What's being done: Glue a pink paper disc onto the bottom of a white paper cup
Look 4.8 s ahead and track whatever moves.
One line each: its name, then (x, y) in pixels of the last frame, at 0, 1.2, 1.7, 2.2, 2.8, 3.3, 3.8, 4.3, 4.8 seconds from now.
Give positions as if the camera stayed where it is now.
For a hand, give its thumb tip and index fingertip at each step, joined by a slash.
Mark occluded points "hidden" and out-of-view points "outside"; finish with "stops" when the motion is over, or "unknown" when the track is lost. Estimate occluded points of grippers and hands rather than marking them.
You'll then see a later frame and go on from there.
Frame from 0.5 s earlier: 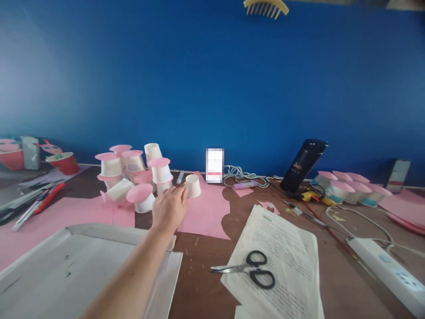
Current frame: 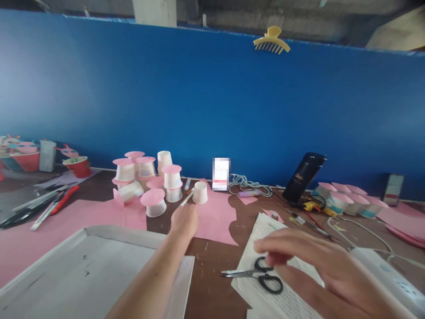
black-handled scissors: (258, 274) (274, 295) (269, 237) (251, 219) (237, 206) (240, 202) (229, 211) stops
pink paper sheet with scalloped cuts: (214, 215) (216, 215) (223, 205) (239, 196) (188, 181) (203, 186) (192, 185) stops
left hand: (197, 212)/(195, 212) (203, 220)/(197, 217) (211, 207)/(207, 209) (212, 197)/(213, 186) (209, 198)/(206, 198) (217, 201)/(217, 195) (201, 194)/(202, 192) (199, 192)/(196, 190) (201, 193)/(200, 193)
right hand: (308, 298)/(286, 268) (292, 310)/(271, 300) (265, 239)/(258, 225) unknown

